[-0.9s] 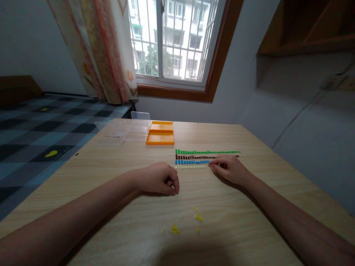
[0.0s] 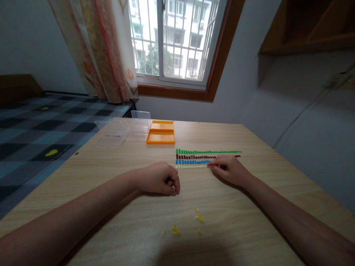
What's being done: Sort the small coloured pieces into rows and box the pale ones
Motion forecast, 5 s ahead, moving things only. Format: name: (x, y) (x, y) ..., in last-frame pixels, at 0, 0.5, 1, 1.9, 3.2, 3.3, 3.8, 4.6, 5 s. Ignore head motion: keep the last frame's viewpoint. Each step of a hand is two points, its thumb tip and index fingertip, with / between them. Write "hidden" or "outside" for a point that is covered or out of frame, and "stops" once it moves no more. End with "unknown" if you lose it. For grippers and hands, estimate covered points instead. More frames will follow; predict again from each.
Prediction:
small pale piece: hidden hidden (188, 191) (197, 182) hidden hidden hidden hidden hidden
small pale piece: hidden hidden hidden hidden (186, 194) (192, 192) (210, 167) stops
left hand: (172, 194)/(177, 195) (184, 190)/(188, 193) (179, 188)/(182, 189) (177, 200)/(181, 201) (180, 193)/(183, 189) stops
right hand: (212, 166)/(209, 169) (209, 172)/(204, 174) (198, 195)/(189, 196) (204, 184)/(198, 186) (197, 197)/(188, 198) (202, 194)/(194, 196) (215, 169)/(210, 172) stops

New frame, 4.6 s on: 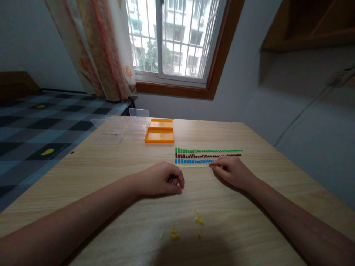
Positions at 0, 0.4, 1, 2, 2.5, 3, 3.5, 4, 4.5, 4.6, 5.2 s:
small pale piece: hidden hidden (197, 215) (200, 185) (199, 186) (197, 185) (201, 185) (215, 168) (211, 165) stops
left hand: (180, 193)/(181, 191) (180, 193)/(181, 191) (173, 212)/(177, 206) (173, 211)/(178, 203) (172, 211)/(180, 202) stops
right hand: (214, 167)/(210, 169) (215, 167)/(211, 169) (211, 216)/(198, 222) (205, 185)/(200, 188) (202, 185)/(200, 187) (200, 185)/(198, 187) (204, 185)/(201, 186) (218, 167)/(216, 170) (213, 166)/(212, 169) stops

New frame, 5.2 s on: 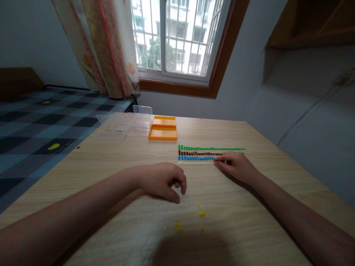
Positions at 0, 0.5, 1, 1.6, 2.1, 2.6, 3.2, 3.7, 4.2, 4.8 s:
small pale piece: hidden (200, 208) (203, 202) (210, 191) (213, 184) (211, 188) (211, 186) (210, 185) (220, 169) (217, 164)
left hand: (175, 205)/(182, 197) (172, 210)/(177, 201) (173, 209)/(178, 200) (174, 208)/(181, 200) stops
right hand: (216, 163)/(214, 165) (207, 210)/(202, 213) (208, 203)/(204, 208) (217, 192)/(215, 197) (215, 186)/(212, 187) (214, 187)/(212, 191) (214, 187)/(212, 188) (214, 185)/(212, 188) (220, 171)/(222, 174) (220, 165)/(218, 168)

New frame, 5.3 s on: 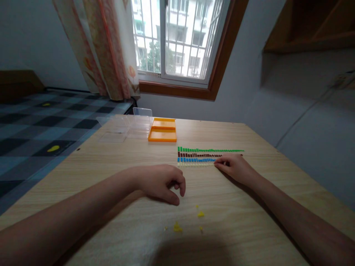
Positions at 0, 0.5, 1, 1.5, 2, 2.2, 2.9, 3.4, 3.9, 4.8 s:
small pale piece: (165, 229) (165, 229) (165, 229) (165, 231) hidden hidden hidden (198, 182) (200, 181) (212, 171)
left hand: (175, 205)/(181, 198) (175, 205)/(181, 199) (165, 222)/(174, 206) (160, 231)/(173, 207) (184, 188)/(183, 188) (183, 185)/(184, 187) (185, 183)/(187, 186) (197, 183)/(195, 186) (199, 183)/(199, 186) (196, 177)/(197, 180)
right hand: (216, 164)/(215, 167) (216, 164)/(214, 167) (217, 163)/(215, 164) (217, 160)/(217, 163) (216, 163)/(215, 168) (208, 175)/(208, 180) (202, 186)/(201, 189) (201, 185)/(199, 183) (203, 184)/(201, 183) (212, 170)/(210, 172)

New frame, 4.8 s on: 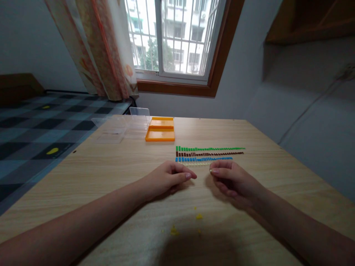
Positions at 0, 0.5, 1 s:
small pale piece: (211, 171) (217, 164) (216, 162)
right hand: (211, 170)/(209, 171) (220, 166)/(217, 168) (218, 163)/(216, 165)

